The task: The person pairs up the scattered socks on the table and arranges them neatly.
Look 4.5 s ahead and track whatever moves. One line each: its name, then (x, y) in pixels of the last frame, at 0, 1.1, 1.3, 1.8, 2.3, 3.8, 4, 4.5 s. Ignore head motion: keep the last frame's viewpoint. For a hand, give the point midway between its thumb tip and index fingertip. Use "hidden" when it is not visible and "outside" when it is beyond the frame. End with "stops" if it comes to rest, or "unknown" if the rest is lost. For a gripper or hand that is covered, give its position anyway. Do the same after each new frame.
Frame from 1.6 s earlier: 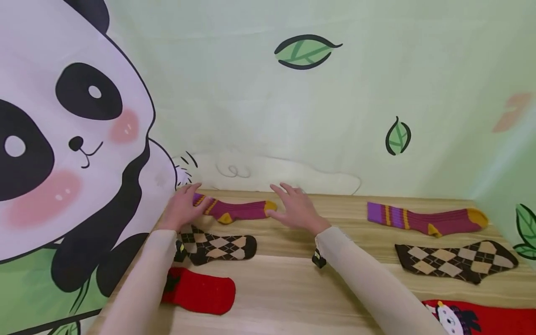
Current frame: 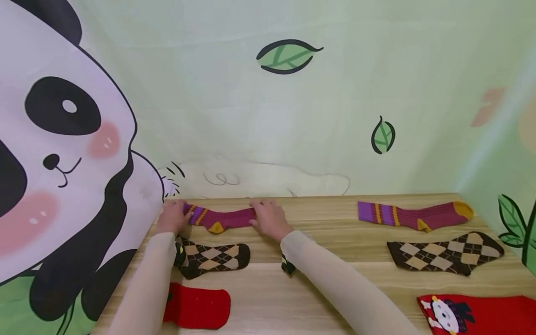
left hand: (193, 204) (195, 204) (194, 204) (192, 206) (190, 206) (179, 200) stops

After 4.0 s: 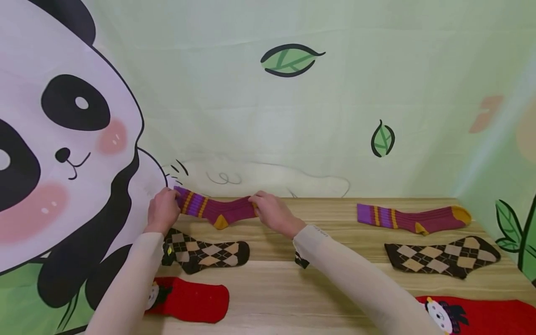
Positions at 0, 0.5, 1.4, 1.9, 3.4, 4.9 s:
purple sock with yellow stripes: (224, 211) (225, 210) (227, 207) (228, 206) (242, 212) (268, 224)
left hand: (182, 196) (182, 196) (184, 193) (184, 193) (193, 198) (214, 205)
right hand: (251, 201) (250, 201) (255, 198) (258, 198) (275, 205) (307, 219)

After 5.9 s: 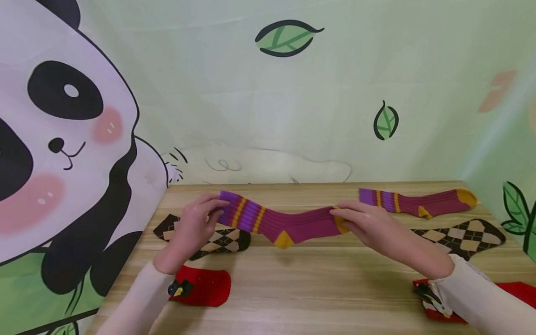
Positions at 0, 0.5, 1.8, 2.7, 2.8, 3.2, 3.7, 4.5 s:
purple sock with yellow stripes: (285, 226) (293, 234) (321, 260) (327, 270) (328, 272) (332, 281) (333, 286) (336, 289)
left hand: (226, 205) (234, 210) (259, 236) (265, 243) (266, 246) (269, 252) (270, 260) (272, 264)
right hand: (328, 215) (338, 222) (364, 240) (369, 253) (370, 255) (371, 259) (371, 265) (373, 271)

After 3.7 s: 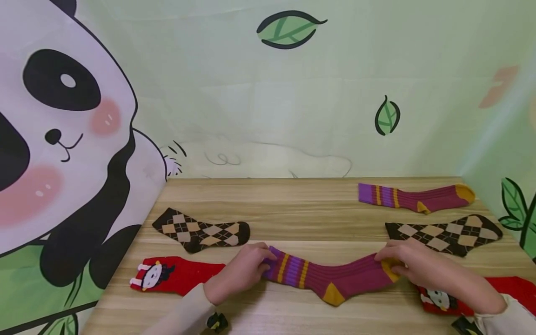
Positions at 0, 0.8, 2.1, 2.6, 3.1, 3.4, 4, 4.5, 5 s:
left hand: (270, 254) (272, 258) (271, 257) (271, 258) (271, 258) (272, 257) (288, 243) (311, 214) (336, 192)
right hand: (370, 259) (372, 265) (371, 266) (371, 266) (371, 266) (371, 266) (380, 240) (397, 212) (410, 192)

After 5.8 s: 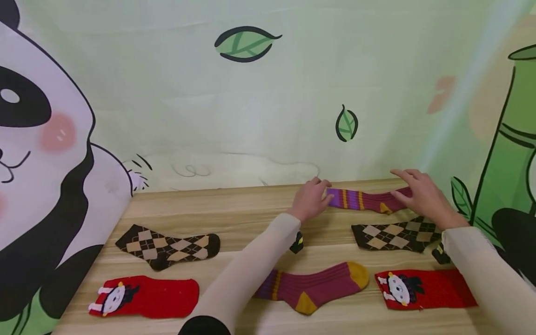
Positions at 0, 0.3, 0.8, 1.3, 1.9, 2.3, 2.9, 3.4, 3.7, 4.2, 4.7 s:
right hand: (378, 182) (379, 181) (382, 183) (385, 188) (385, 190) (386, 192) (385, 193) (387, 194) (390, 195) (394, 189) (397, 183)

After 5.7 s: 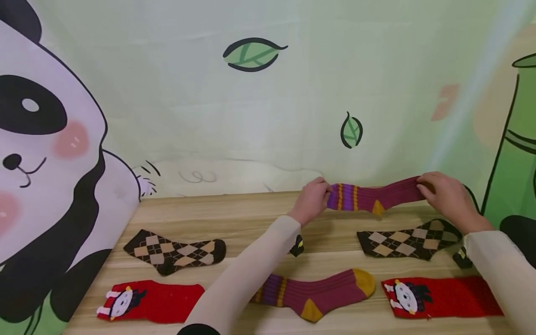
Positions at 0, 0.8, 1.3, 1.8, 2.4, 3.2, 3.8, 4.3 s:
purple sock with yellow stripes: (377, 198) (377, 201) (374, 203) (368, 207) (360, 211) (348, 221) (339, 227) (330, 235)
left hand: (323, 190) (321, 193) (316, 195) (309, 198) (299, 202) (286, 208) (277, 212) (267, 218)
right hand: (403, 184) (407, 187) (403, 187) (401, 190) (394, 195) (384, 203) (376, 209) (369, 216)

